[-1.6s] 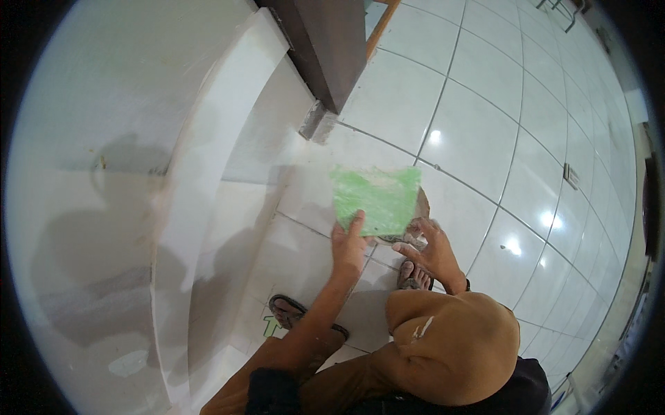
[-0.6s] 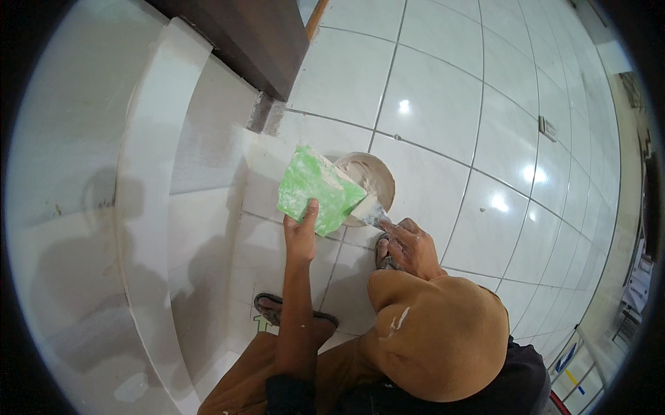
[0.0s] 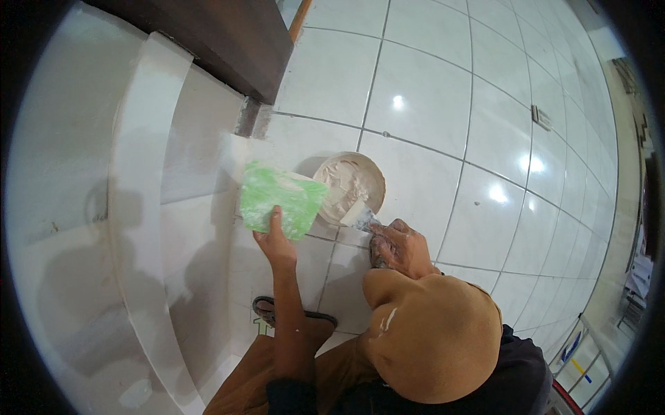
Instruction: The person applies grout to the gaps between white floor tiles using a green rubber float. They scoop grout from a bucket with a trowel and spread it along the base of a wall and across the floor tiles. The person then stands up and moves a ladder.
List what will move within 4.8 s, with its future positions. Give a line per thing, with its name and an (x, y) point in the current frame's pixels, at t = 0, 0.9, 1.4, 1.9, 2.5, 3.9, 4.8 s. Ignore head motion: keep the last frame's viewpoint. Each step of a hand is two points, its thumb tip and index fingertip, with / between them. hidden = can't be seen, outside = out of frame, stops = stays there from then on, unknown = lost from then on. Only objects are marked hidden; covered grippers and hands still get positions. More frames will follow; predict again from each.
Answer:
green plastic scraper: (281, 199) (277, 177) (302, 150) (319, 146) (313, 164) (328, 151) (334, 152)
metal putty knife: (363, 219) (365, 172) (343, 208) (360, 204) (356, 198) (373, 183) (389, 196)
left hand: (276, 209)/(265, 201) (261, 195)/(268, 179) (282, 159)/(300, 146) (295, 152)/(314, 144) (291, 174)/(311, 160) (311, 164)/(326, 156) (313, 164)/(330, 155)
right hand: (384, 243)/(376, 225) (381, 191)/(374, 178) (348, 246)/(349, 240) (371, 238)/(366, 228) (356, 228)/(351, 217) (407, 185)/(385, 183) (417, 213)/(411, 215)

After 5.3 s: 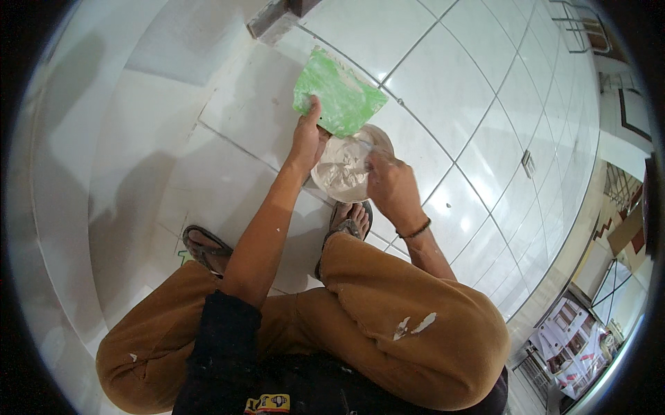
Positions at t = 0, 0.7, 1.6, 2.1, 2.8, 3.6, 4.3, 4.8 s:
green plastic scraper: (338, 93) (338, 93) (335, 92) (336, 91) (316, 96) (299, 134) (323, 165) (321, 158)
metal putty knife: (365, 157) (350, 151) (368, 151) (371, 150) (368, 182) (365, 202) (368, 196) (370, 184)
left hand: (313, 96)/(330, 95) (312, 94)/(327, 91) (311, 95)/(324, 92) (310, 93)/(328, 90) (297, 96)/(299, 96) (285, 126)/(291, 118) (304, 153)/(320, 135) (302, 150)/(316, 129)
right hand: (370, 173)/(369, 166) (349, 178)/(346, 165) (391, 183)/(383, 179) (379, 178)/(377, 171) (391, 204)/(389, 188) (381, 223)/(378, 210) (372, 213)/(375, 197) (369, 206)/(378, 188)

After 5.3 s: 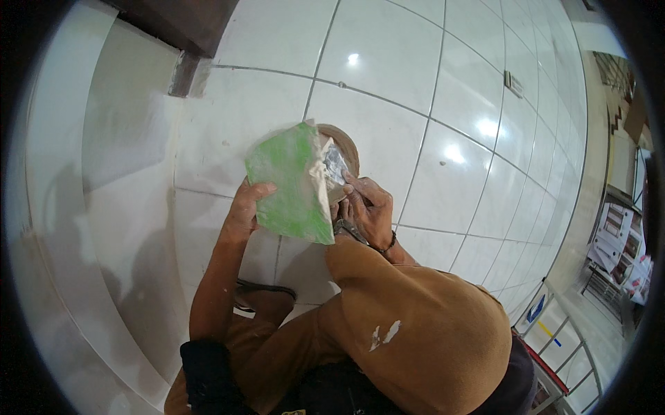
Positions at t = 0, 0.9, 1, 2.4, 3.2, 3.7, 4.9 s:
green plastic scraper: (291, 183) (300, 182) (298, 182) (251, 147) (303, 181) (259, 159) (283, 180)
metal putty knife: (336, 167) (328, 195) (328, 196) (357, 182) (343, 174) (370, 160) (331, 86)
left hand: (270, 184)/(277, 161) (279, 182)/(295, 173) (278, 182)/(294, 172) (240, 167)/(237, 144) (293, 202)/(305, 165) (255, 177)/(252, 160) (260, 185)/(271, 171)
right hand: (347, 188)/(345, 175) (342, 210)/(332, 194) (343, 211)/(333, 195) (372, 199)/(363, 204) (357, 192)/(349, 195) (382, 181)/(373, 170) (363, 93)/(341, 85)

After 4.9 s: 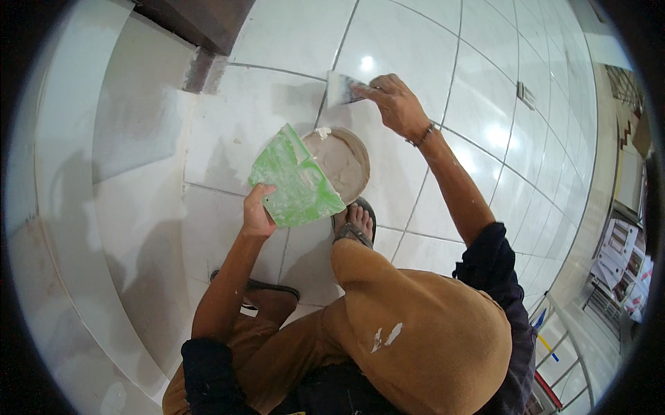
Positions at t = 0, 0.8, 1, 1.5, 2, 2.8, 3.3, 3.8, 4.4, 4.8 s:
green plastic scraper: (294, 181) (285, 143) (300, 164) (283, 145) (314, 171) (304, 162) (255, 145) (248, 164) (242, 168) (249, 169)
metal putty knife: (346, 90) (338, 161) (333, 145) (343, 165) (345, 125) (388, 124) (336, 155) (361, 168) (270, 224) (267, 210)
left hand: (271, 184)/(283, 172) (285, 166)/(284, 150) (297, 178)/(299, 165) (282, 168)/(280, 152) (307, 189)/(303, 170) (292, 182)/(287, 157) (257, 172)/(245, 153) (234, 162)/(242, 135) (258, 162)/(283, 161) (272, 172)/(282, 176)
right hand: (378, 99)/(356, 90) (354, 178)/(359, 185) (348, 165)/(352, 174) (357, 179)/(358, 189) (362, 149)/(356, 168) (400, 147)/(395, 167) (352, 174)/(340, 186) (382, 177)/(372, 195) (297, 236)/(299, 224) (298, 223)/(302, 228)

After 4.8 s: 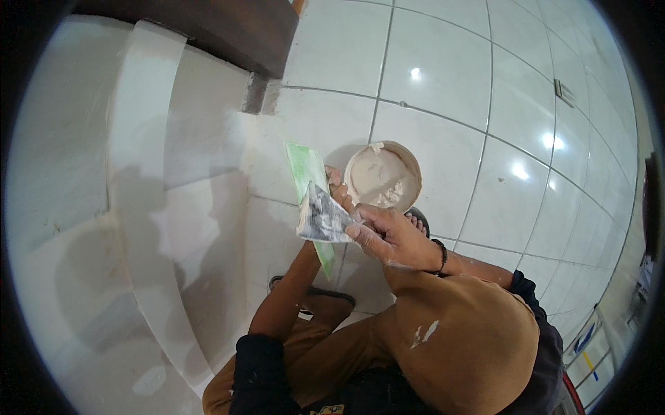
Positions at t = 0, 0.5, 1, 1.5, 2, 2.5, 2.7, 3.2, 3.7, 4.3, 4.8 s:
green plastic scraper: (309, 182) (298, 194) (295, 185) (338, 213) (329, 181) (309, 154) (312, 156) (345, 186) (294, 188) (324, 184) (322, 188)
metal putty knife: (325, 217) (354, 213) (324, 213) (372, 151) (410, 162) (382, 207) (379, 203) (420, 139) (411, 156) (402, 153) (437, 129)
left hand: (330, 184)/(339, 188) (325, 181)/(333, 184) (299, 182)/(322, 179) (316, 167)/(337, 173) (301, 156)/(299, 167) (271, 152)/(281, 157) (277, 152)/(285, 157) (311, 166)/(314, 174) (295, 175)/(312, 183) (329, 178)/(337, 182) (325, 178)/(336, 184)
right hand: (353, 228)/(357, 233) (377, 222)/(384, 224) (349, 227)/(357, 223) (397, 166)/(393, 191) (428, 177)/(421, 194) (399, 220)/(402, 228) (397, 217)/(402, 224) (432, 156)/(423, 171) (428, 183)/(426, 173) (435, 148)/(415, 148) (451, 151)/(443, 138)

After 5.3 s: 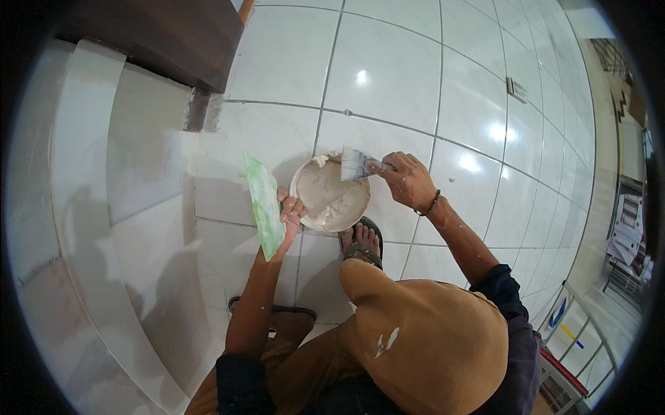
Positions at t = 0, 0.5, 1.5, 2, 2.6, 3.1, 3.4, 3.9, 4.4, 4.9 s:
green plastic scraper: (265, 206) (276, 189) (307, 176) (312, 180) (311, 178) (311, 186) hidden hidden hidden hidden
metal putty knife: (359, 165) (364, 161) (344, 171) (345, 172) (345, 172) (345, 172) hidden hidden hidden hidden
left hand: (270, 194)/(280, 199) (253, 172)/(249, 173) (294, 171)/(286, 150) (302, 179)/(306, 136) (307, 161)/(304, 130) (305, 297)/(291, 285) (566, 286)/(546, 266) (629, 292)/(621, 284) (627, 256)/(621, 251) unknown
right hand: (388, 175)/(373, 166) (389, 175)/(385, 165) (384, 156)/(385, 146) (399, 169)/(395, 162) (428, 255)/(426, 247) outside outside outside unknown

